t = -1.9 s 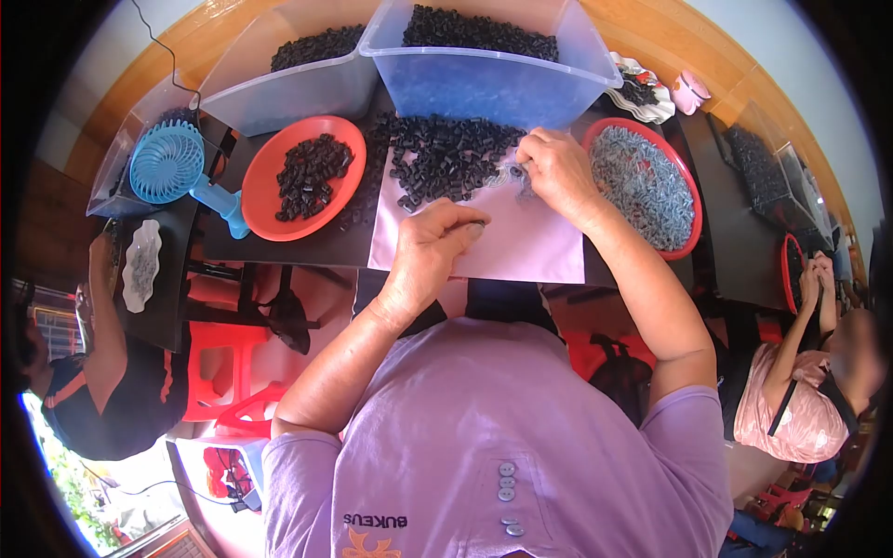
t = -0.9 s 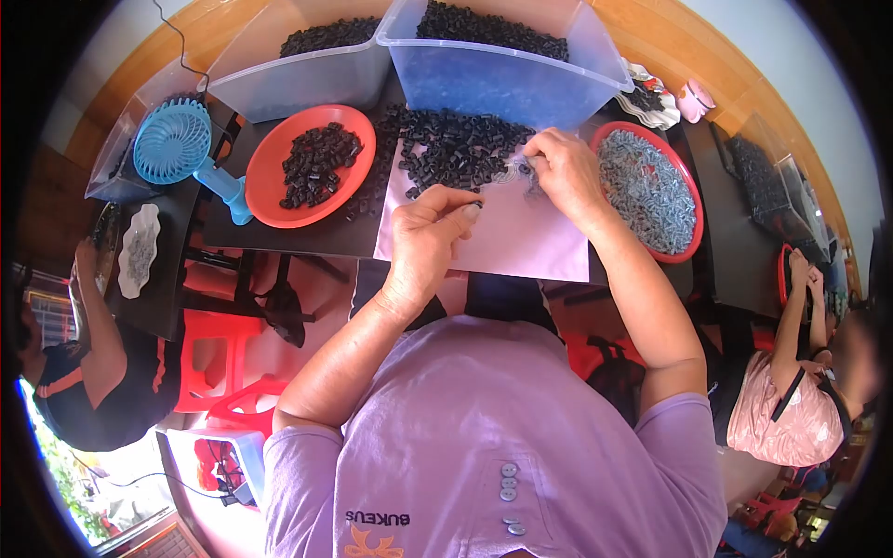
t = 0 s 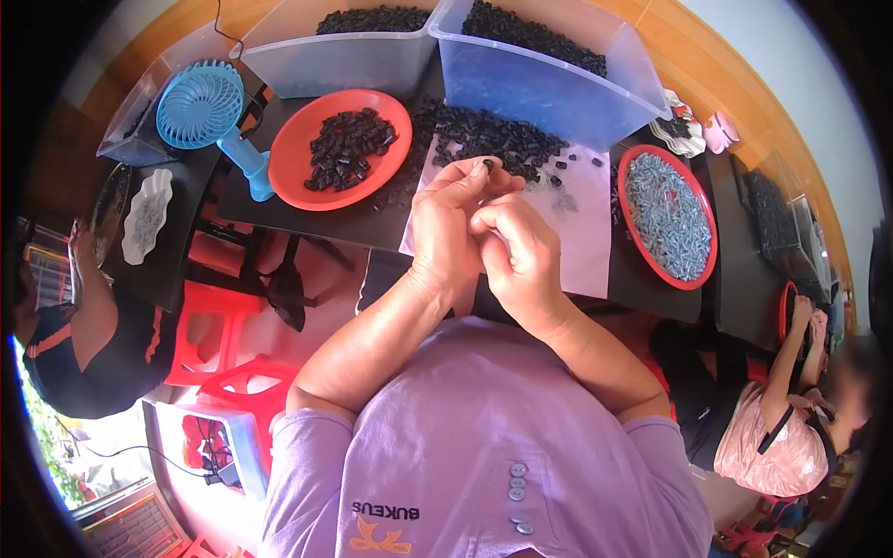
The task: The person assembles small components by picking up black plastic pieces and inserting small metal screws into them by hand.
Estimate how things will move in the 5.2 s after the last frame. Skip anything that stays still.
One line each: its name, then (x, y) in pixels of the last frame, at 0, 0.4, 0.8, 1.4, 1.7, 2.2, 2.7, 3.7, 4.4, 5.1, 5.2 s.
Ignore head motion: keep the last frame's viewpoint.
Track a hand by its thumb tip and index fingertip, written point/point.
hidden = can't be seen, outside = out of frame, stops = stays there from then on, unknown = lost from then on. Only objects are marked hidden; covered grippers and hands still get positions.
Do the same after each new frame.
small black plastic piece: (488, 165) (508, 191) (504, 209) (505, 219) (506, 223) (505, 226) (506, 223) hidden hidden hidden hidden
tiny metal part: hidden (514, 188) (507, 202) (506, 214) (507, 217) hidden hidden hidden hidden hidden hidden
left hand: (478, 166)/(493, 164) (497, 196)/(503, 193) (497, 212)/(504, 210) (498, 224)/(505, 223) (499, 227)/(506, 228) (498, 229)/(505, 229) (501, 223)/(505, 227) (494, 226)/(500, 230) (489, 231)/(498, 226) (400, 148)/(408, 151) (385, 131)/(381, 123)
right hand: (488, 230)/(482, 226) (521, 189)/(523, 179) (518, 201)/(516, 194) (519, 211)/(517, 203) (520, 213)/(516, 207) (524, 217)/(511, 211) (521, 210)/(514, 210) (498, 242)/(498, 232) (491, 245)/(487, 220) (554, 177)/(546, 163) (566, 176)/(557, 165)

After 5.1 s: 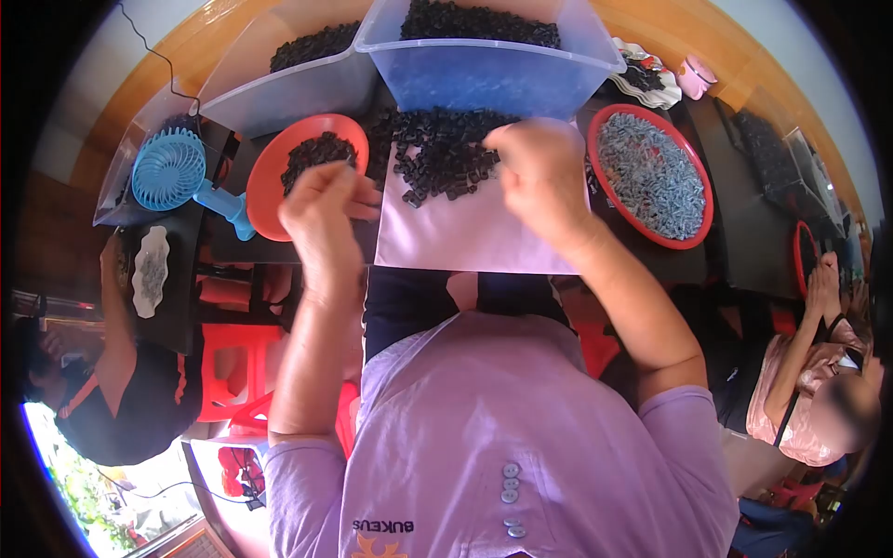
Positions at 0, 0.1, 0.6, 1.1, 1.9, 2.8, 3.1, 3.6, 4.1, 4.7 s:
small black plastic piece: (513, 156) (515, 154) (524, 146) (503, 172) (453, 209) (460, 205) (468, 209) (455, 192) (435, 170) (452, 167)
left hand: (346, 169)/(356, 169) (334, 154)/(330, 148) (494, 186)/(493, 165) (498, 192)/(492, 179) (447, 219)/(452, 207) (460, 206)/(468, 206) (464, 209)/(473, 213) (446, 194)/(462, 197) (426, 173)/(442, 171) (443, 168)/(461, 158)
right hand: (507, 160)/(494, 148) (526, 156)/(514, 146) (533, 154)/(527, 138) (517, 175)/(499, 152) (490, 204)/(478, 204) (464, 188)/(466, 167) (474, 192)/(465, 176) (480, 188)/(476, 183) (457, 209)/(456, 204) (466, 206)/(467, 194)

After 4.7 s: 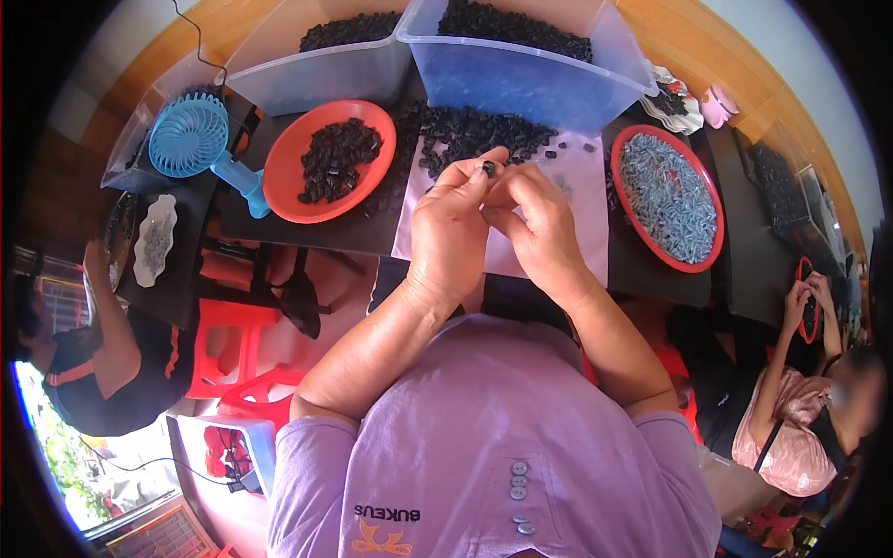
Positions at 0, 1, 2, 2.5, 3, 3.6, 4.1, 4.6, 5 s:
small black plastic piece: (490, 167) (504, 216) (454, 161) (460, 155) (469, 173) (483, 197) (486, 203) stops
left hand: (478, 168)/(495, 160) (494, 214)/(504, 220) (441, 163)/(459, 164) (447, 156)/(465, 157) (454, 175)/(469, 175) (476, 203)/(485, 202) (482, 208)/(487, 205) stops
right hand: (493, 208)/(496, 197) (516, 223)/(516, 212) (493, 193)/(490, 188) (463, 225)/(456, 216) (477, 221)/(481, 213) (490, 194)/(487, 180) (502, 192)/(488, 185) stops

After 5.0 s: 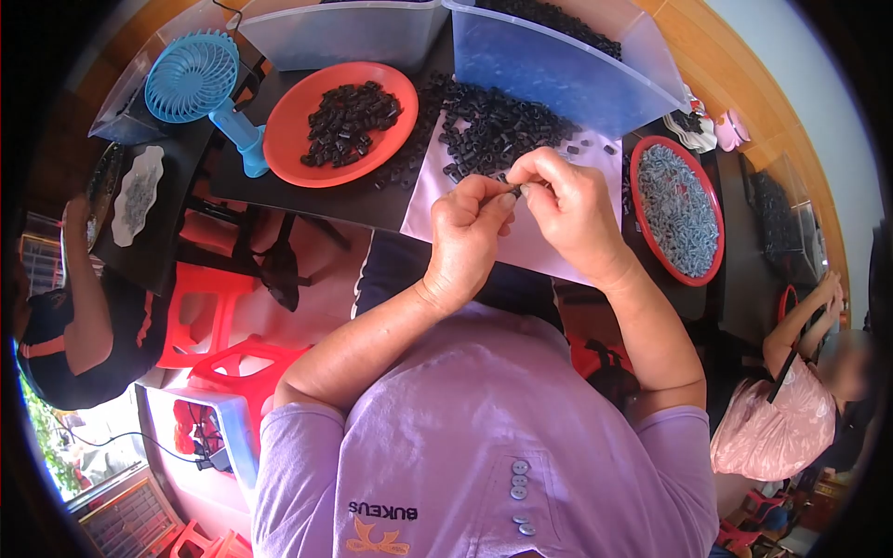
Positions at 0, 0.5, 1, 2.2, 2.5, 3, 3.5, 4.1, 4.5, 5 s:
left hand: (510, 195)/(514, 197) (512, 199)/(513, 206) (504, 203)/(509, 206) (494, 161)/(499, 154) (521, 166)/(529, 158) (518, 183)/(522, 173) (550, 167)/(543, 170) (539, 175)/(541, 162) (521, 171)/(525, 164) (519, 166)/(522, 162)
right hand: (537, 186)/(523, 178) (523, 200)/(520, 196) (512, 210)/(504, 195) (598, 165)/(602, 155) (600, 174)/(602, 166) (585, 179)/(582, 170) (564, 166)/(556, 162) (587, 165)/(583, 157) (590, 168)/(585, 160) (591, 171)/(585, 162)

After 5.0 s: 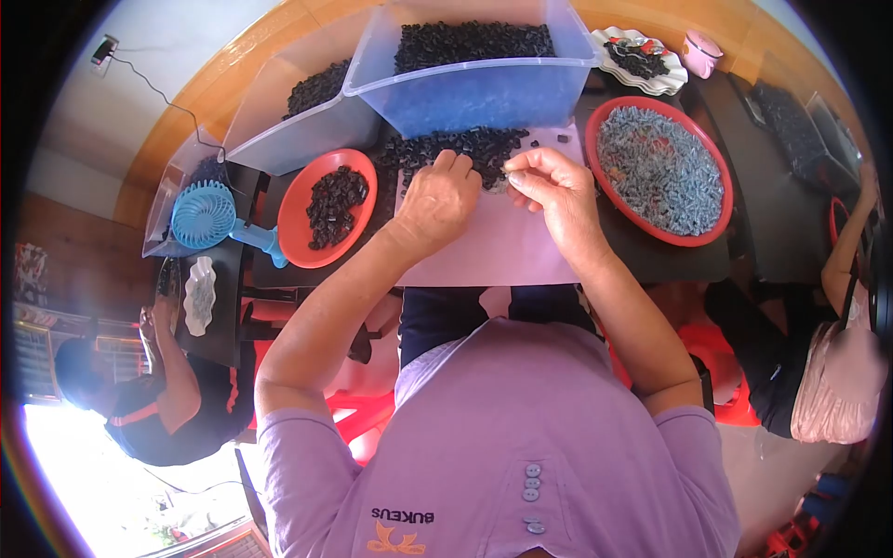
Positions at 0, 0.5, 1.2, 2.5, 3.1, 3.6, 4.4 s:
small black plastic piece: hidden (489, 176) (488, 184) hidden (418, 230) (423, 180) (440, 209)
tiny metal part: (505, 172) (505, 170) (490, 188) hidden hidden hidden hidden
left hand: (467, 196)/(465, 192) (481, 186)/(485, 177) (475, 188)/(492, 183) (458, 250)/(459, 234) (417, 241)/(420, 233) (414, 185)/(429, 185) (431, 216)/(442, 212)
right hand: (516, 176)/(509, 170) (516, 178)/(510, 172) (500, 192)/(502, 184) (465, 230)/(464, 217) (466, 198)/(463, 194) (433, 249)/(430, 239) (467, 215)/(458, 210)

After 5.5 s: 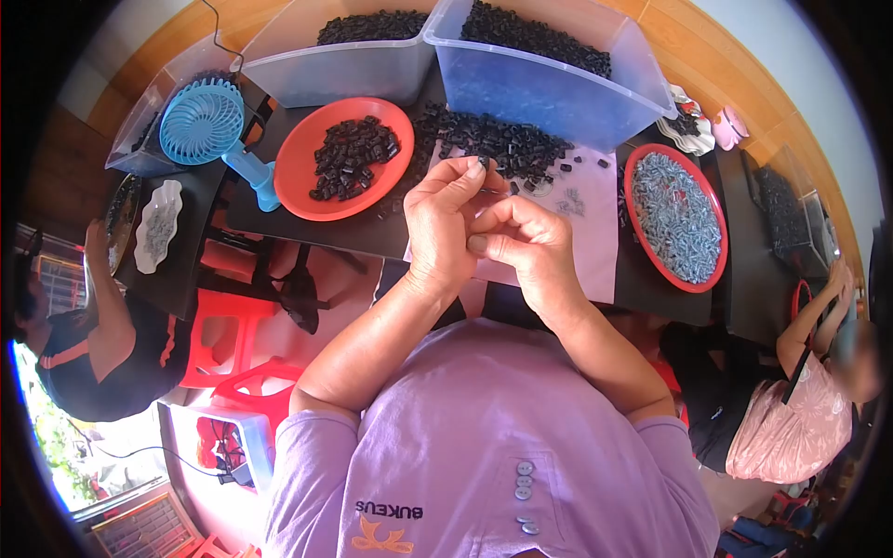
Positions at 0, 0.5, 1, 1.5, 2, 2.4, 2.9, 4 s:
small black plastic piece: (484, 162) (486, 175) (500, 210) (501, 216) stops
left hand: (473, 165)/(485, 167) (477, 179)/(485, 180) (497, 214)/(504, 210) (498, 218)/(504, 219) stops
right hand: (477, 243)/(477, 234) (475, 260)/(475, 251) (509, 201)/(508, 203) (508, 205)/(508, 197) (511, 207)/(502, 193) (513, 204)/(517, 192) (519, 209)/(515, 201) (531, 213)/(518, 205)

